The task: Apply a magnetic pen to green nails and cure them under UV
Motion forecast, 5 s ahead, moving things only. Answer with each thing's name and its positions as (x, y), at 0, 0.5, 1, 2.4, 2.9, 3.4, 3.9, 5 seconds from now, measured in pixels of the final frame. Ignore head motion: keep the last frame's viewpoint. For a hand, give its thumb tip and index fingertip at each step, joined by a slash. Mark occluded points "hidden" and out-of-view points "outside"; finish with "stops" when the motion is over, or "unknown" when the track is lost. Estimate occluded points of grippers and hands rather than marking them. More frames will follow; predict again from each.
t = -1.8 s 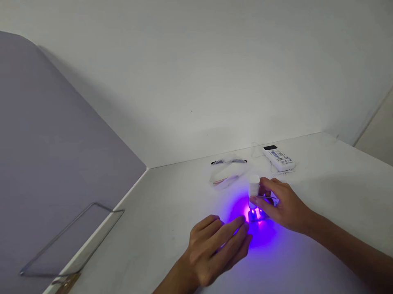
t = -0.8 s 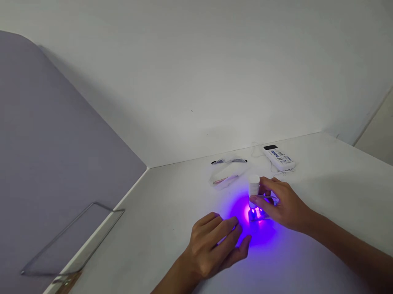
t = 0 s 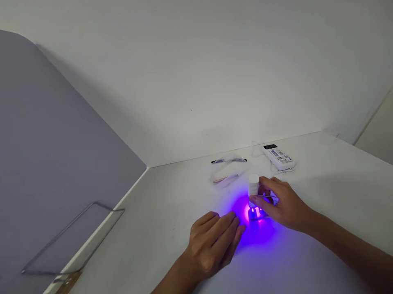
left hand: (239, 225)/(242, 226) (233, 223)/(243, 226) (231, 223)/(234, 244) (240, 237)/(243, 245) (244, 240)/(245, 251) (238, 234)/(241, 242) (232, 220)/(239, 233) (226, 210)/(233, 221)

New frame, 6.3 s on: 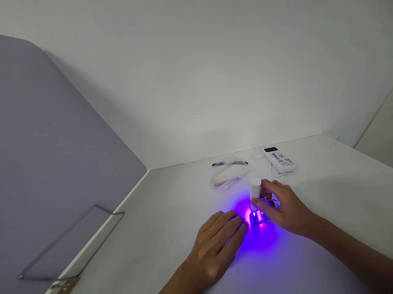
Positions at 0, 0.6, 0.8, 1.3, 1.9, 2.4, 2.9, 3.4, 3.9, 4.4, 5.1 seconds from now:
left hand: (240, 231)/(248, 229) (237, 236)/(242, 245) (240, 241)/(243, 249) (239, 242)/(242, 252) (235, 243)/(241, 251) (241, 246)/(244, 253) (244, 246)/(246, 256) (240, 243)/(244, 254) (243, 250)/(251, 262) (248, 258)/(252, 281) (234, 233)/(226, 225)

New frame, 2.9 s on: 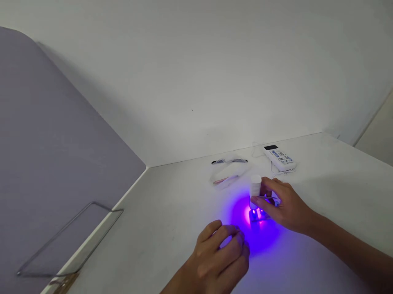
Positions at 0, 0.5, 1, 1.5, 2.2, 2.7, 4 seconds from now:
left hand: (244, 245)/(246, 254) (240, 241)/(244, 252) (243, 249)/(251, 260) (248, 256)/(252, 278) (234, 231)/(225, 223) (222, 237)/(211, 221) (227, 237)/(224, 223)

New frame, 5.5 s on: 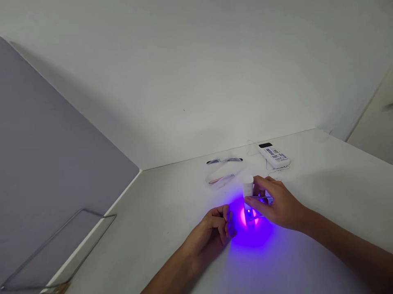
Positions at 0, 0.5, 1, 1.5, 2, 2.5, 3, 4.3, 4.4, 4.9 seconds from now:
left hand: (225, 238)/(225, 223) (226, 233)/(225, 220) (225, 235)/(225, 222) (224, 235)/(224, 219) (223, 233)/(220, 217) (226, 219)/(222, 212) (224, 224)/(224, 205) (224, 225)/(222, 207) (224, 224)/(222, 207) (226, 224)/(222, 202)

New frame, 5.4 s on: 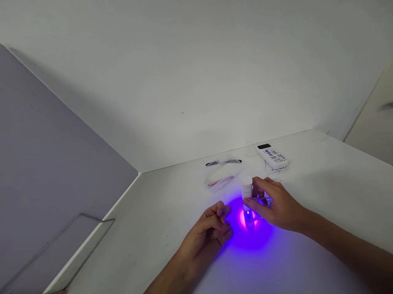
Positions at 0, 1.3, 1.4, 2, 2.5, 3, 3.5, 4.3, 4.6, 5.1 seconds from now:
left hand: (226, 229)/(217, 217) (227, 226)/(222, 206) (228, 229)/(222, 207) (226, 234)/(226, 210) (224, 233)/(214, 218) (225, 228)/(213, 219) (219, 226)/(218, 208) (219, 233)/(220, 215) (218, 225)/(218, 210) (215, 208)/(209, 220)

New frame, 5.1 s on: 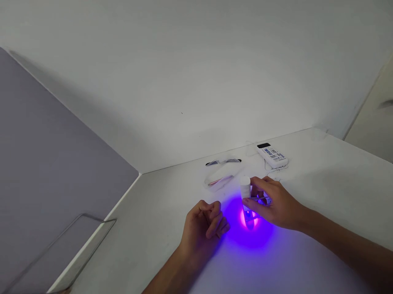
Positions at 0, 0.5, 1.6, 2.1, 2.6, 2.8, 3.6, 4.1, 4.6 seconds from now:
left hand: (215, 207)/(208, 220) (216, 204)/(208, 221) (216, 206)/(220, 215) (215, 204)/(219, 213) (216, 208)/(219, 212) (218, 221)/(222, 211) (220, 217)/(221, 211) (222, 215)/(221, 210) (223, 215)/(226, 206)

